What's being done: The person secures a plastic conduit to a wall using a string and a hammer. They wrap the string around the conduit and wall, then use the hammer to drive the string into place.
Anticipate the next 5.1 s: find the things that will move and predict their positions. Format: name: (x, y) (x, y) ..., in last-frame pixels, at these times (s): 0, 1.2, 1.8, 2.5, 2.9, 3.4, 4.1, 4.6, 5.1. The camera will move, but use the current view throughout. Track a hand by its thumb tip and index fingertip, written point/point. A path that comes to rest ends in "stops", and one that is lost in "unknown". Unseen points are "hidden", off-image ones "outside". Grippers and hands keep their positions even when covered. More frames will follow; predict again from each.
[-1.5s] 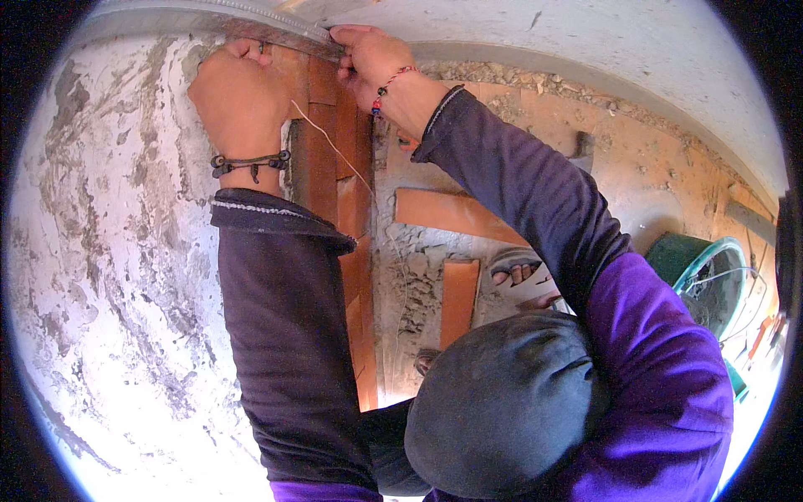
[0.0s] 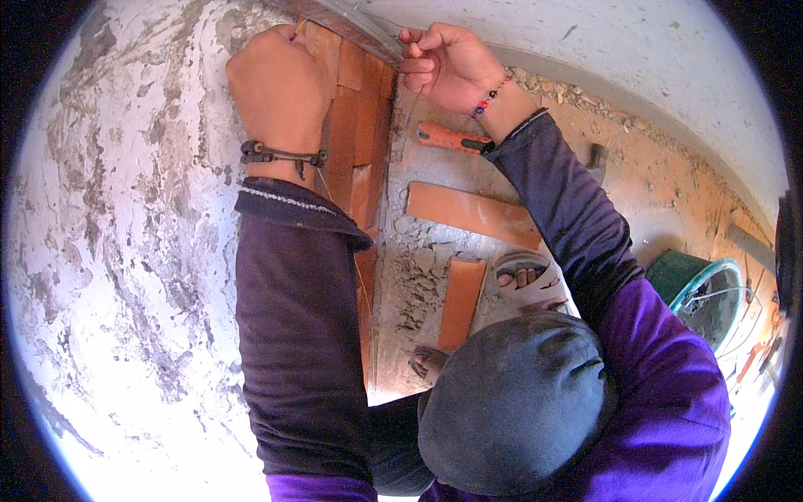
thin white string: (325, 186) (359, 345) (368, 349) (321, 139) (308, 24) (309, 28) (307, 33) (298, 21) (297, 19)
thin bent metal wire: (386, 28) (391, 28) (424, 19) (407, 52) (405, 61) (410, 68) (405, 91) (412, 40) (431, 28)
left hand: (308, 31)/(299, 32) (297, 37)/(293, 35) (295, 34)/(285, 41) (301, 26)/(292, 28) (311, 34)/(303, 39) (307, 42)/(300, 48) (303, 48)/(295, 54) (296, 36)/(291, 41) (299, 24)/(292, 27)
right hand: (420, 43)/(407, 39) (408, 15)/(411, 26) (451, 30)/(456, 41) (440, 86)/(428, 85) (425, 103)/(411, 98) (430, 105)/(410, 100) (422, 133)/(404, 123) (429, 82)/(415, 88) (444, 58)/(429, 62)

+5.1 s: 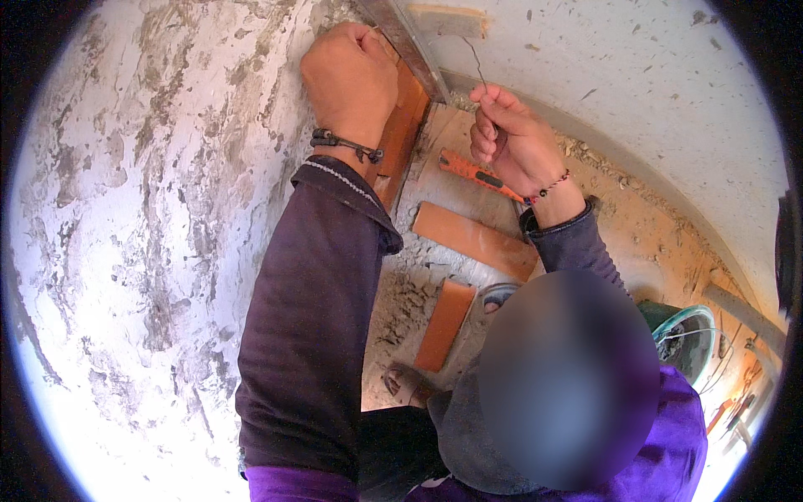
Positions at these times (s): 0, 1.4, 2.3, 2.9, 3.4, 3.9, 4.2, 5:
thin white string: (374, 29) hidden (357, 215) (353, 212) (338, 205) (309, 196) (293, 190) (293, 92)
thin bent metal wire: (481, 69) (451, 94) (478, 84) (480, 53) (465, 54) (452, 73) (448, 75) (418, 83)
left hand: (375, 34)/(367, 35) (370, 107)/(358, 89) (368, 107)/(377, 100) (367, 70)/(383, 60) (366, 52)/(368, 42) (290, 96)/(336, 72) (281, 104)/(326, 81) (223, 156)/(277, 117)
right hand: (485, 96)/(471, 97) (463, 142)/(451, 147) (507, 127)/(504, 129) (503, 86)/(495, 88) (487, 81)/(488, 88) (456, 74)/(458, 59) (394, 57)/(394, 34) (324, 21)/(344, 37)

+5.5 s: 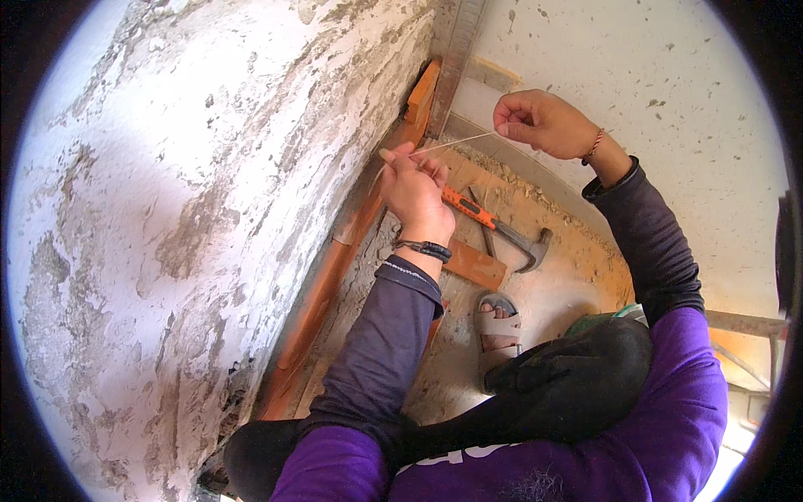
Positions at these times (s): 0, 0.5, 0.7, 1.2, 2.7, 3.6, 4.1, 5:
thin white string: (445, 144) (463, 122) (457, 115) hidden hidden hidden hidden hidden
thin bent metal wire: (499, 115) (483, 123) (477, 126) hidden (476, 77) (479, 62) stops
left hand: (392, 149)/(409, 146) (457, 104)/(455, 110) (457, 121)/(470, 147) (406, 97)/(424, 113) (442, 69)/(439, 58) (423, 68)/(422, 45) (439, 62)/(429, 48) (431, 61)/(427, 64)
right hand: (504, 134)/(508, 133) (467, 140)/(468, 126) (479, 131)/(479, 113) (512, 51)/(515, 42) (490, 80)/(492, 78) (492, 67)/(495, 63) (501, 62)/(498, 51) (494, 59)/(492, 45)

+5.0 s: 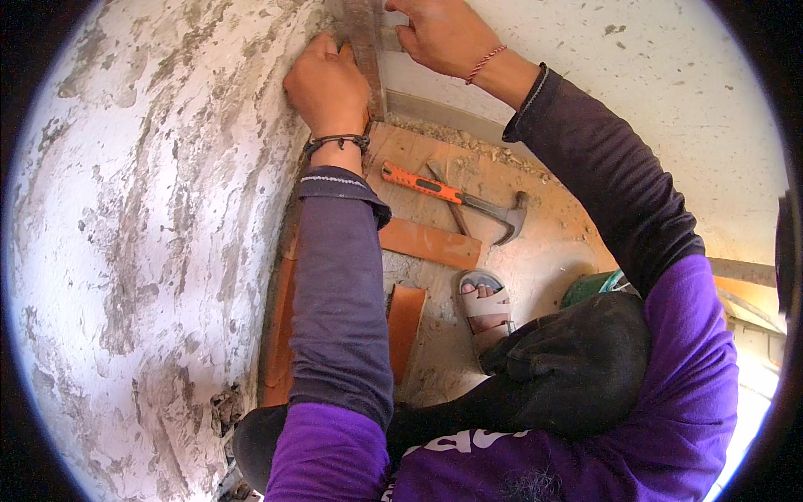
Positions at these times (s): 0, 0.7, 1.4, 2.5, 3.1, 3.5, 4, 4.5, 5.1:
thin white string: hidden hidden hidden hidden hidden (356, 53) (349, 61) (340, 59) (368, 79)
thin bent metal wire: (388, 28) hidden hidden hidden (377, 32) (373, 39) (365, 51) hidden hidden
left hand: (338, 47)/(335, 51) (363, 43)/(365, 45) (335, 35)/(342, 26) (349, 28)/(358, 31) (334, 35)/(339, 28) (322, 58)/(333, 51) (337, 73)/(353, 73) (338, 73)/(351, 73) (325, 82)/(335, 75)
right hand: (405, 24)/(402, 9) (402, 13)/(403, 8) (403, 16)/(407, 12) (391, 6)/outside (388, 32)/(388, 23) (358, 28)/(363, 23) (361, 13)/(351, 36) (346, 38)/(354, 37) (361, 37)/(369, 40)

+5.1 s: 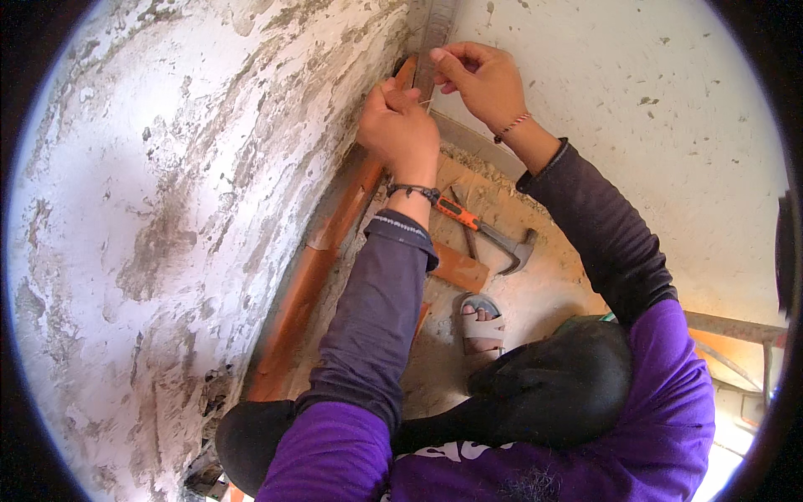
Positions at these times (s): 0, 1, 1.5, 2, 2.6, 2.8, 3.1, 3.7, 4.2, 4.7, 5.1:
left hand: (392, 87)/(400, 84) (398, 70)/(398, 71) (399, 68)/(404, 65) (396, 62)/(403, 55) (393, 58)/(393, 59) (396, 57)/(392, 58) (401, 53)/(408, 55) (414, 60)/(422, 66) (409, 51)/(420, 57) (414, 59)/(421, 57) (436, 58)/(431, 61)
right hand: (435, 56)/(437, 60) (476, 49)/(477, 54) (467, 55)/(467, 62) (473, 60)/(472, 69) (472, 75)/(471, 78) (477, 72)/(476, 79) (474, 64)/(473, 69) (429, 40)/(442, 35) (427, 56)/(441, 49) (427, 59)/(434, 54) (437, 52)/(436, 38)

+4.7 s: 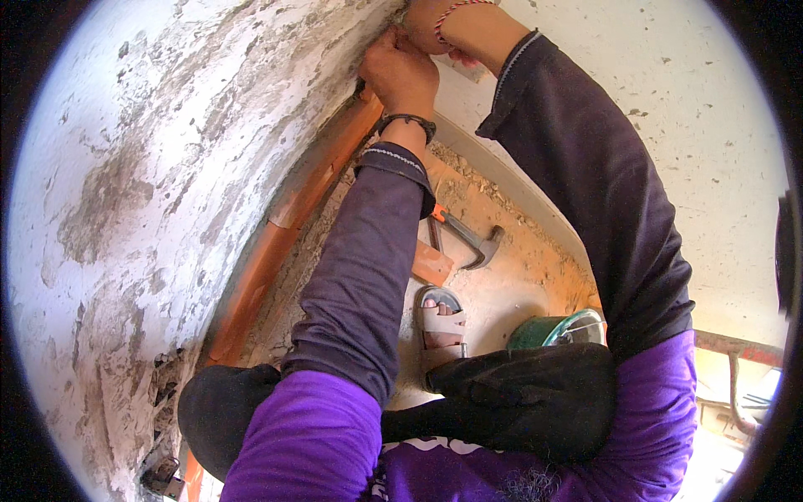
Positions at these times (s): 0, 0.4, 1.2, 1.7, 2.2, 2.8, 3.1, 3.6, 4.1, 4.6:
thin white string: hidden hidden hidden hidden hidden (301, 194) (297, 199) (431, 60) (432, 67) (421, 72)
thin bent metal wire: hidden hidden hidden hidden hidden (475, 56) (483, 81) (474, 129) hidden hidden
left hand: (407, 41)/(414, 40) (428, 43)/(423, 46) (416, 31)/(420, 31) (412, 47)/(407, 39) (429, 45)/(416, 27) (409, 46)/(406, 45) (419, 47)/(411, 39) (470, 86)/(462, 84) (459, 104)/(456, 105) (408, 52)/(405, 45)
right hand: (420, 42)/(428, 39) (433, 36)/(434, 22) (474, 18)/(480, 23) (474, 26)/(480, 27) (473, 37)/(484, 41) (493, 92)/(511, 118) (499, 111)/(512, 135) (487, 147)/(491, 162) (447, 70)/(445, 81) (431, 79)/(428, 88)

